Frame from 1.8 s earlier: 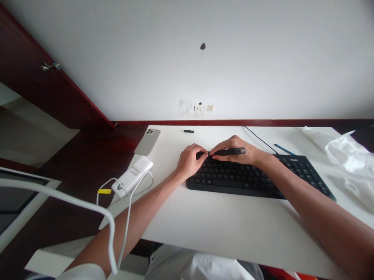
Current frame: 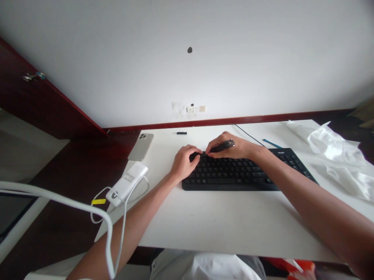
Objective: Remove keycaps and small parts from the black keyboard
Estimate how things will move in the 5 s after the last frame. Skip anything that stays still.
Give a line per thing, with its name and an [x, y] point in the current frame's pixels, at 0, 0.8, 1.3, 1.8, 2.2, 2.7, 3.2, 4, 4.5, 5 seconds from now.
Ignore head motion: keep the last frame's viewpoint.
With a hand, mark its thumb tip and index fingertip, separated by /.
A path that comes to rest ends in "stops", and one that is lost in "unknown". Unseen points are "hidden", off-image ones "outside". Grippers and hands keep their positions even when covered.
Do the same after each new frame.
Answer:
dark pen-shaped screwdriver: [221, 146] [219, 138] [217, 138] [216, 140] [216, 140] [210, 138] [224, 143] [218, 151] [215, 152] [217, 158]
left hand: [198, 155]/[203, 155] [203, 155]/[204, 148] [203, 153]/[201, 146] [199, 151]/[196, 149] [199, 150]/[196, 151] [193, 148]/[191, 145] [199, 154]/[200, 151] [200, 155]/[200, 155] stops
right hand: [211, 156]/[206, 157] [203, 144]/[204, 146] [201, 135]/[204, 146] [203, 134]/[202, 146] [202, 135]/[202, 147] [198, 145]/[196, 141] [212, 147]/[211, 143] [212, 155]/[209, 153] [207, 157]/[203, 154] [206, 158]/[203, 156]

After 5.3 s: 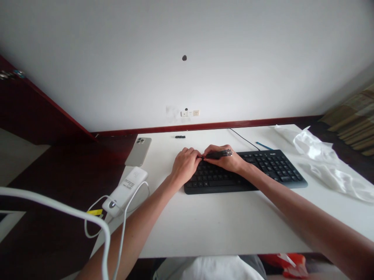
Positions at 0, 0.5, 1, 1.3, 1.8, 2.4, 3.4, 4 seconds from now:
dark pen-shaped screwdriver: [218, 154] [218, 157] [220, 152] [221, 152] [218, 153] [211, 144] [212, 139] [221, 133]
small black keycap: hidden hidden hidden hidden hidden [201, 157] [200, 157] [194, 150]
left hand: [201, 158]/[200, 158] [201, 158]/[200, 158] [200, 158]/[203, 155] [200, 158]/[203, 156] [199, 158]/[203, 156] [200, 159]/[201, 158] [200, 158]/[200, 159] [192, 151]/[194, 151]
right hand: [206, 159]/[205, 156] [205, 159]/[206, 157] [205, 158]/[207, 155] [206, 158]/[207, 155] [205, 159]/[206, 155] [203, 157]/[204, 154] [205, 156]/[206, 151] [208, 148]/[210, 143]

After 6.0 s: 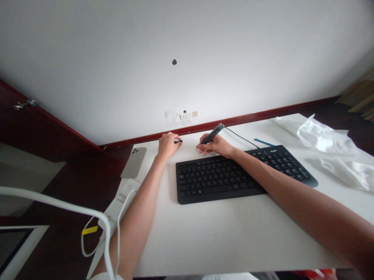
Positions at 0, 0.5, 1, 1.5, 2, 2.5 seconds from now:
left hand: [180, 143]/[181, 141] [180, 142]/[180, 140] [181, 143]/[181, 142] [181, 143]/[181, 142] [180, 143]/[180, 142] [186, 135]/[187, 132]

